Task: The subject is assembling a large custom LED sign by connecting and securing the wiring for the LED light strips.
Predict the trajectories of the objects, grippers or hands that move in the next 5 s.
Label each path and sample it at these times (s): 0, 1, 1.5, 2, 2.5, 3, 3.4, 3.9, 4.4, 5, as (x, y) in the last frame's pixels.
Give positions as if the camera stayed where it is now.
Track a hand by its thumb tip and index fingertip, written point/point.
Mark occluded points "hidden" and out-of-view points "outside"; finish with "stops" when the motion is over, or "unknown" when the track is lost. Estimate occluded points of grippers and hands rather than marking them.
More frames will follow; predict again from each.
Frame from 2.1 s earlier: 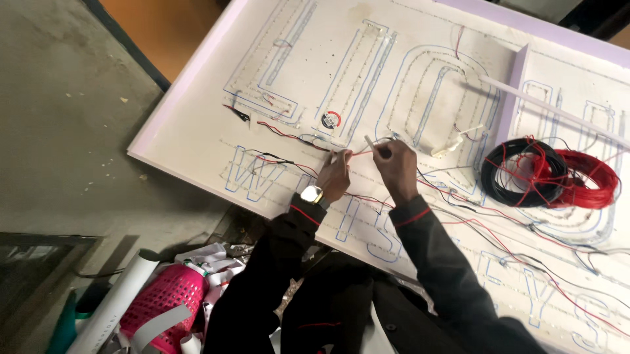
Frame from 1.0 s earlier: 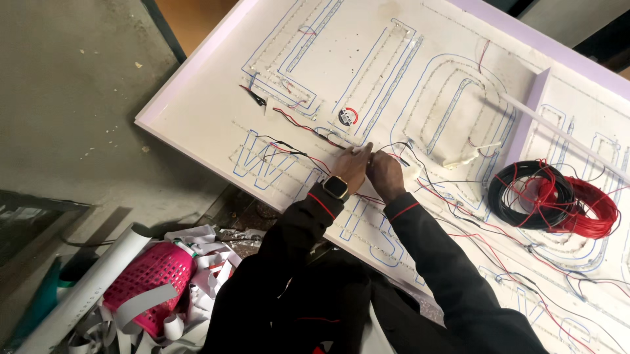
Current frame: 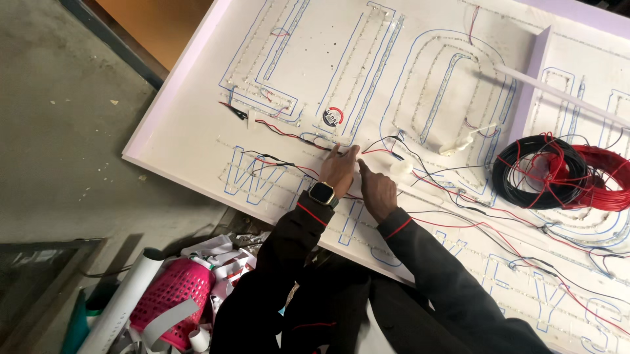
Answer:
small white glue bottle: (400, 169) (400, 169) (400, 169) (400, 169) (400, 169) (400, 169) (400, 169) (404, 169) (378, 118) (370, 109)
left hand: (348, 166)/(357, 150) (350, 174)/(327, 144) (352, 172)/(328, 141) (358, 173)/(360, 153) (353, 156)/(358, 140) (358, 157)/(360, 140) (361, 147)/(362, 151) (355, 159)/(354, 152) (360, 183)/(363, 174) (365, 164)/(361, 159)
right hand: (364, 177)/(362, 167) (361, 173)/(358, 162) (364, 175)/(359, 160) (362, 185)/(360, 166) (365, 182)/(359, 162) (363, 182)/(355, 168) (361, 191)/(365, 180) (397, 178)/(415, 165) (366, 121)/(379, 112) (408, 164)/(410, 155)

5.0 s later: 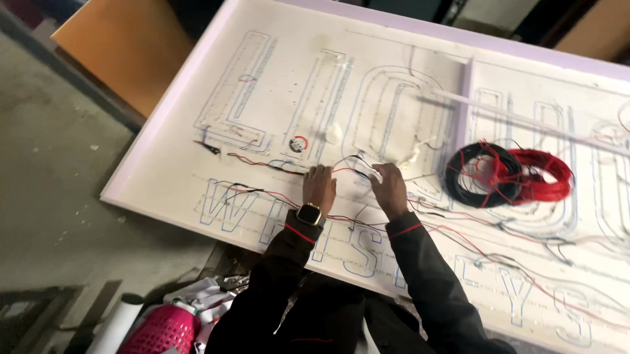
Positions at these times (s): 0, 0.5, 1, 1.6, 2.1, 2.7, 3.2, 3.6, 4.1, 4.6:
red and black spliced wire: (362, 174) (361, 172) (361, 170) (361, 170) (359, 170) (358, 166) stops
left hand: (337, 183)/(332, 178) (347, 168)/(350, 167) (351, 170)/(354, 163) (353, 171)/(350, 166) (352, 170)/(347, 169) (345, 170)/(348, 169) (342, 170)/(350, 156) (333, 166)/(334, 166) (333, 177)/(331, 171) (339, 166)/(336, 166)
right hand: (374, 177)/(375, 169) (367, 181)/(366, 174) (372, 177)/(366, 175) (370, 176)/(365, 172) (364, 173)/(363, 171) (353, 168)/(358, 168) (358, 173)/(354, 168) (359, 176)/(353, 165) (358, 174)/(352, 166) (357, 174)/(358, 172)

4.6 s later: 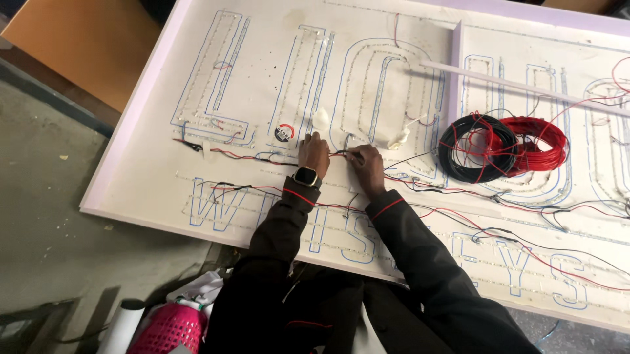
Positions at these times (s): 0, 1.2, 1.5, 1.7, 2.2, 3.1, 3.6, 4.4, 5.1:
small white glue bottle: (321, 120) (321, 120) (321, 120) (321, 120) (321, 120) (321, 118) (371, 151) (370, 153) (368, 155)
left hand: (328, 152)/(325, 153) (343, 156)/(340, 154) (345, 156)/(341, 152) (346, 155)/(343, 151) (345, 156)/(343, 153) (342, 150)/(336, 149) (343, 152)/(342, 152) stops
right hand: (346, 160)/(348, 158) (351, 157)/(351, 157) (351, 155)/(352, 156) (349, 154)/(354, 155) (348, 154)/(350, 156) (317, 127)/(326, 113) (364, 149)/(370, 151) (363, 153)/(372, 155) (362, 156)/(371, 156)

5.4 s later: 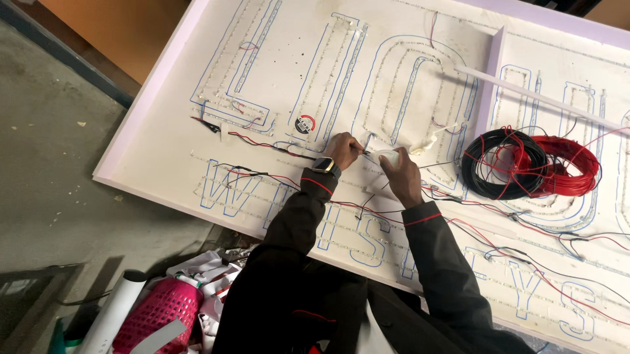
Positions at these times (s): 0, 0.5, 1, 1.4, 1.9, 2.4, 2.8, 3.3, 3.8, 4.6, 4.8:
small white glue bottle: (388, 157) (390, 155) (401, 150) (478, 139) (459, 144) (442, 138) stops
crumpled off-white rag: (425, 145) (425, 145) (425, 145) (425, 145) (425, 145) hidden hidden hidden (415, 115) (417, 122) (418, 121)
right hand: (382, 158)/(392, 158) (382, 154)/(391, 155) (393, 149)/(398, 151) (468, 139)/(482, 141) (442, 162)/(461, 141) (399, 154)/(394, 160) (385, 157)/(386, 172) (385, 153)/(387, 169) (406, 124)/(412, 113) (407, 123)/(416, 124) (408, 125)/(416, 127)

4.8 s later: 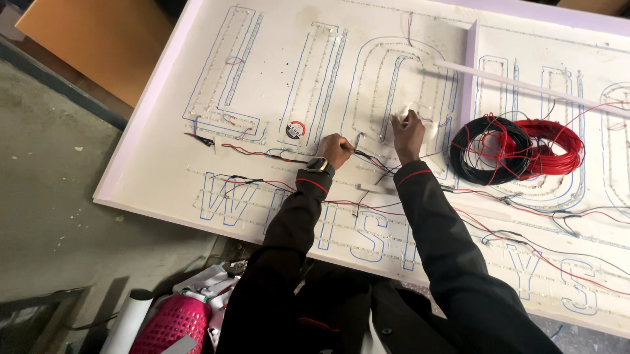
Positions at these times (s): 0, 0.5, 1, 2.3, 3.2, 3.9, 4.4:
crumpled off-white rag: (404, 115) (395, 124) (407, 128) stops
right hand: (393, 118)/(401, 120) (388, 142)/(400, 137) (377, 159)/(379, 158) (385, 158)/(387, 157) (381, 157)/(378, 153) stops

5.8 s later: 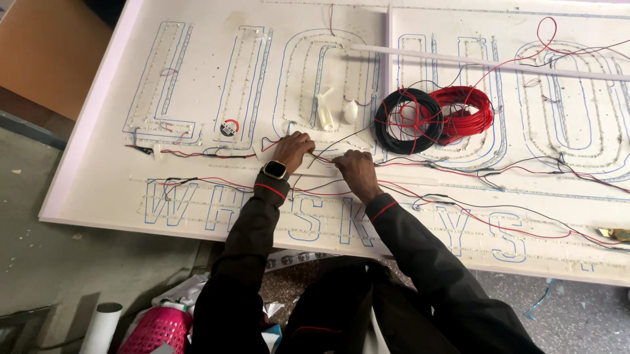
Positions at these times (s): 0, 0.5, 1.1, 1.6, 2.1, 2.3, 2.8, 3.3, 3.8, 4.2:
red and black spliced wire: (309, 152) (311, 152) (312, 153) (313, 154) (311, 153) (311, 153) (310, 153) (306, 150) (301, 140) (294, 139)
left hand: (307, 149)/(307, 153) (315, 150)/(309, 151) (316, 153)/(311, 154) (316, 154)/(314, 154) (309, 152)/(310, 154) (309, 153)/(309, 156) (307, 148)/(308, 154) (310, 146)/(314, 140) (304, 145)/(306, 143) (316, 162)/(314, 163)

